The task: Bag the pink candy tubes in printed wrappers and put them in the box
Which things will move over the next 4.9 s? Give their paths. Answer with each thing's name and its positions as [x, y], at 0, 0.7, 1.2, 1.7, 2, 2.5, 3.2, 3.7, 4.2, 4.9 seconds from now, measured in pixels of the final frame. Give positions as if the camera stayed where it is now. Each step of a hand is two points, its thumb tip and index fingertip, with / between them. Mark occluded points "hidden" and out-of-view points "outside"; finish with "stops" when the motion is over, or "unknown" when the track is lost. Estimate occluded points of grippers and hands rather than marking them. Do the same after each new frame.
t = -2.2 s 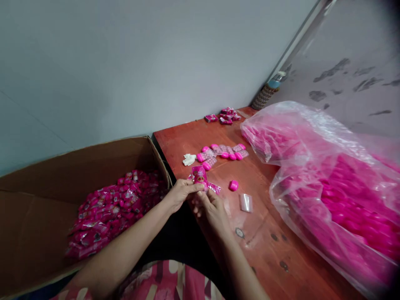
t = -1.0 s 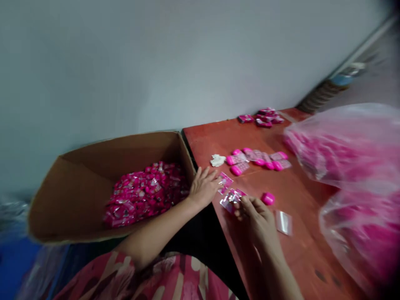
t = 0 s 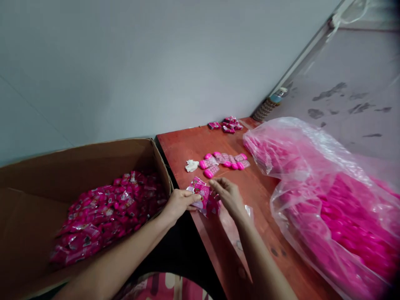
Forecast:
pink-capped candy tube: [211, 171] [215, 183] [203, 196] [203, 197] [203, 199] [202, 200] [204, 201] [204, 207] [205, 202] [205, 202]
printed pink wrapper: [200, 192] [191, 180] [195, 183] [200, 180] [201, 183] [198, 183] [200, 183] [202, 188] stops
left hand: [203, 195]/[201, 202] [188, 178]/[188, 180] [196, 181]/[197, 186] [207, 189]/[205, 195] [209, 193]/[207, 201] [207, 192]/[204, 203] [206, 192]/[206, 204] [209, 201]/[207, 212] [211, 197]/[209, 202] [214, 196]/[211, 203]
right hand: [211, 180]/[211, 182] [212, 188]/[211, 191] [202, 200]/[200, 206] [202, 201]/[202, 207] [205, 200]/[202, 206] [201, 202]/[200, 208] [203, 203]/[200, 211] [207, 208]/[201, 217] [207, 207]/[205, 215] [209, 205]/[203, 214]

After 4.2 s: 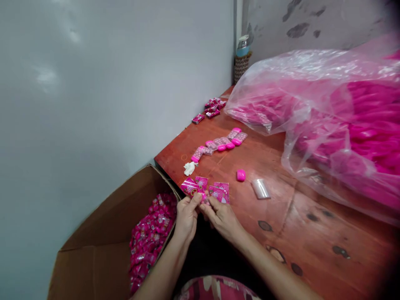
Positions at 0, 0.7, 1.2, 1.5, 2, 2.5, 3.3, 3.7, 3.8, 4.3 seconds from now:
pink-capped candy tube: [202, 199] [201, 200] [194, 204] [192, 199] hidden hidden hidden hidden hidden hidden
printed pink wrapper: [192, 187] [193, 188] [183, 191] [190, 196] hidden hidden hidden hidden hidden hidden
pink-capped candy tube: [198, 154] [198, 154] [198, 154] [198, 154] [198, 154] [198, 154] [198, 157] [208, 163] [208, 178] [205, 192]
printed pink wrapper: hidden hidden [199, 185] [199, 185] [199, 185] [201, 186] [188, 190] [181, 184] [184, 183] [186, 183]
left hand: [200, 194]/[203, 198] [199, 192]/[205, 199] [191, 195]/[198, 197] [196, 203]/[201, 208] [195, 192]/[194, 183] [199, 196]/[201, 187] [190, 191]/[192, 195] [179, 183]/[182, 184] [180, 183]/[183, 184] [187, 184]/[193, 188]
right hand: [202, 205]/[205, 212] [201, 202]/[202, 213] [200, 208]/[201, 205] [201, 208]/[206, 208] [204, 201]/[205, 204] [208, 198]/[212, 189] [196, 155]/[190, 154] [201, 171]/[203, 169] [198, 183]/[202, 184] [196, 199]/[201, 202]

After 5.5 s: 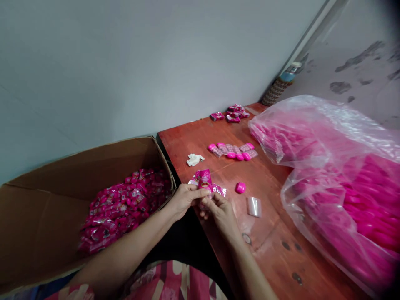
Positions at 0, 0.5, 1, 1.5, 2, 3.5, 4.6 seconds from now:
pink-capped candy tube: [216, 150] [216, 150] [216, 150] [216, 150] [216, 150] [207, 187] [206, 191]
printed pink wrapper: hidden hidden [200, 180] [200, 180] [209, 178] [201, 171] [202, 173]
left hand: [209, 189]/[208, 197] [203, 194]/[205, 201] [199, 184]/[200, 176] [198, 182]/[200, 180] [207, 186]/[208, 183] [199, 171]/[201, 180] [207, 181]/[207, 190]
right hand: [205, 198]/[205, 199] [205, 197]/[209, 198] [212, 191]/[212, 195] [209, 194]/[210, 198] [212, 181]/[216, 174] [203, 191]/[202, 197] [210, 192]/[205, 193]

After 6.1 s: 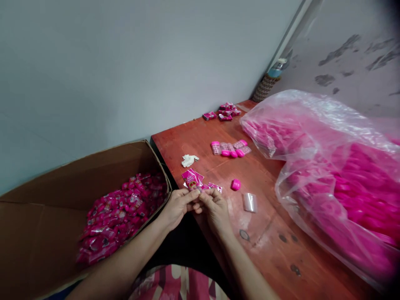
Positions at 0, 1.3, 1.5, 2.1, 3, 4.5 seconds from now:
pink-capped candy tube: [216, 148] [216, 148] [216, 148] [213, 145] [201, 187] [200, 182]
printed pink wrapper: hidden [200, 182] [193, 182] [190, 178] [191, 174] [199, 178]
left hand: [200, 191]/[201, 198] [197, 187]/[199, 177] [195, 185]/[198, 183] [192, 177]/[191, 183] [193, 173]/[194, 177] [205, 187]/[205, 195]
right hand: [200, 194]/[202, 195] [202, 183]/[209, 175] [201, 182]/[207, 174] [209, 149]/[216, 148] [198, 193]/[197, 200] [206, 194]/[207, 193]

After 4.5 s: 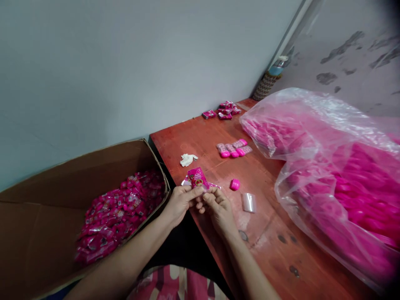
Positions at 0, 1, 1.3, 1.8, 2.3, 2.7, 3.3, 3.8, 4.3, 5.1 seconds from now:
pink-capped candy tube: [223, 150] [223, 150] [223, 150] [223, 150] [220, 154] [203, 180] [196, 191] [198, 194] [195, 191] hidden
left hand: [203, 187]/[203, 196] [194, 184]/[197, 181] [198, 188]/[201, 184] [199, 185]/[197, 193] [190, 177]/[190, 182] [183, 171]/[184, 173] [193, 176]/[194, 183] [202, 184]/[199, 194] [197, 182]/[197, 191] [188, 186]/[187, 177]
right hand: [205, 194]/[206, 193] [206, 192]/[205, 196] [205, 187]/[208, 182] [210, 171]/[208, 170] [224, 153]/[219, 150] [203, 184]/[206, 186] [194, 196]/[195, 202] [197, 196]/[197, 205] [200, 197]/[199, 194] [206, 192]/[206, 195]

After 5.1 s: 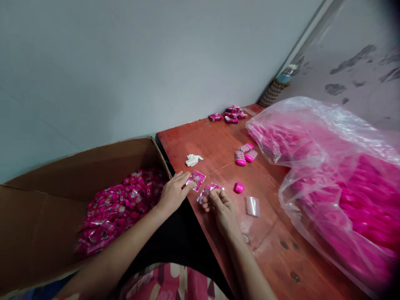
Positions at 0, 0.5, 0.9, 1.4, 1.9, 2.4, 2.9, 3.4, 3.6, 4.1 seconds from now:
pink-capped candy tube: [240, 157] [240, 157] [240, 157] [240, 158] [217, 180] [211, 194] [211, 194] [213, 196] [207, 193] [180, 179]
printed pink wrapper: [197, 179] [199, 179] [204, 181] [200, 181] [196, 174] [199, 176] [203, 177] [211, 180] [202, 177] [177, 177]
left hand: [193, 185]/[193, 176] [196, 185]/[200, 178] [210, 187]/[210, 192] [207, 185]/[206, 190] [196, 173]/[196, 175] [201, 175]/[201, 180] [210, 182]/[208, 188] [218, 193]/[216, 201] [209, 186]/[208, 192] [183, 186]/[191, 188]
right hand: [212, 192]/[211, 195] [210, 189]/[213, 186] [212, 187]/[215, 180] [242, 156]/[234, 154] [219, 184]/[218, 192] [208, 199]/[206, 206] [208, 197]/[206, 203] [213, 197]/[209, 205] [212, 200]/[209, 194] [212, 200]/[214, 202]

